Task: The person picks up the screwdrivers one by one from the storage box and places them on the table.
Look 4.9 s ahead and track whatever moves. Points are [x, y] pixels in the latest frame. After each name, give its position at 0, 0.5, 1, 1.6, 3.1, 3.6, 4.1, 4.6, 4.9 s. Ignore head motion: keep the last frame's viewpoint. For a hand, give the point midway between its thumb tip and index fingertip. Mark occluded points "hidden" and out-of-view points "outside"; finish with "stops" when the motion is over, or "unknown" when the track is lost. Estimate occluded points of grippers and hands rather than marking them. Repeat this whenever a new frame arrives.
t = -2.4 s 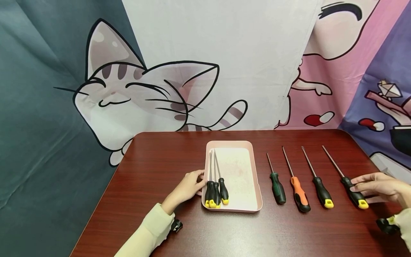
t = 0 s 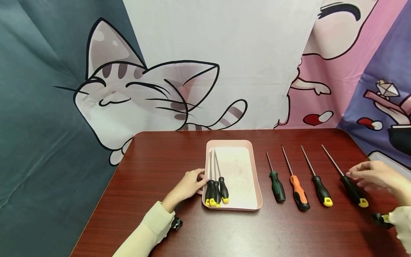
left hand: [207, 175] [207, 175] [207, 175] [205, 173] [214, 183] [214, 187] stops

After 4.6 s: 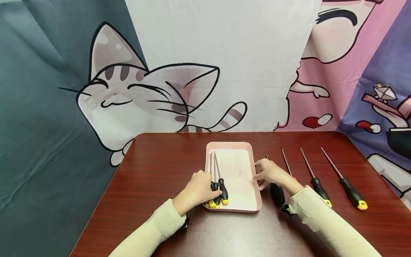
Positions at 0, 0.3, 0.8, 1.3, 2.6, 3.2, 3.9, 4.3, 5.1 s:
black and yellow screwdriver: [212, 183] [213, 183] [213, 183] [213, 182] [213, 179] [210, 174] [204, 170] [199, 170] [195, 171]
left hand: [215, 192] [215, 191] [214, 190] [214, 190] [212, 187] [210, 181] [204, 176] [199, 176] [194, 177]

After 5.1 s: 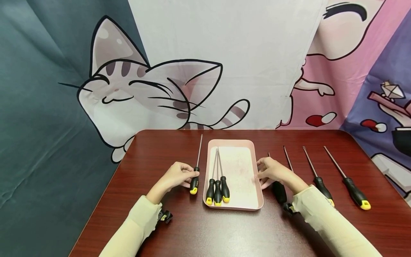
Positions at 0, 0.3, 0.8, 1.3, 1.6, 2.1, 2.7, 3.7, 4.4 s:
black and yellow screwdriver: [196, 169] [195, 170] [193, 172] [192, 173] stops
left hand: [196, 175] [194, 176] [192, 179] [190, 180] [190, 180] [190, 182] [190, 182] [189, 183] [189, 179]

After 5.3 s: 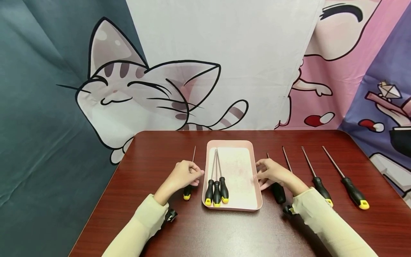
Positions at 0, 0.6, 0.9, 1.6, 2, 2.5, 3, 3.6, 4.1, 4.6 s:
black and yellow screwdriver: [222, 178] [222, 178] [222, 178] [223, 178] [223, 178] [223, 179] [225, 179] [229, 181] stops
left hand: [201, 175] [213, 178] [219, 181] [224, 182] [226, 182] [225, 185] [228, 186] [228, 189] stops

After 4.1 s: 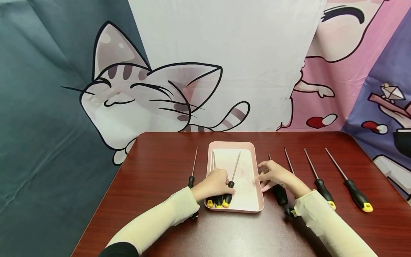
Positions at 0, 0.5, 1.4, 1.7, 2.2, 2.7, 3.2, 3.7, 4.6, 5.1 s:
black and yellow screwdriver: [232, 182] [232, 182] [233, 182] [232, 180] [228, 178] [226, 174] [221, 171] [217, 170] [204, 166] [195, 166]
left hand: [230, 191] [230, 191] [232, 190] [231, 187] [228, 184] [226, 181] [221, 177] [216, 176] [202, 171] [194, 172]

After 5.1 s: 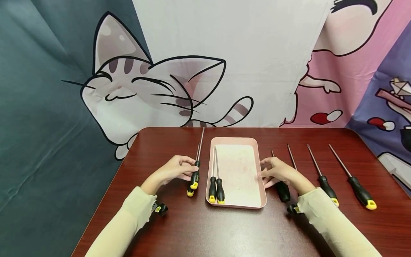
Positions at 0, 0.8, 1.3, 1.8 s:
black and yellow screwdriver: [197, 163] [186, 162] [179, 164] [177, 164]
left hand: [196, 168] [184, 168] [178, 169] [175, 170]

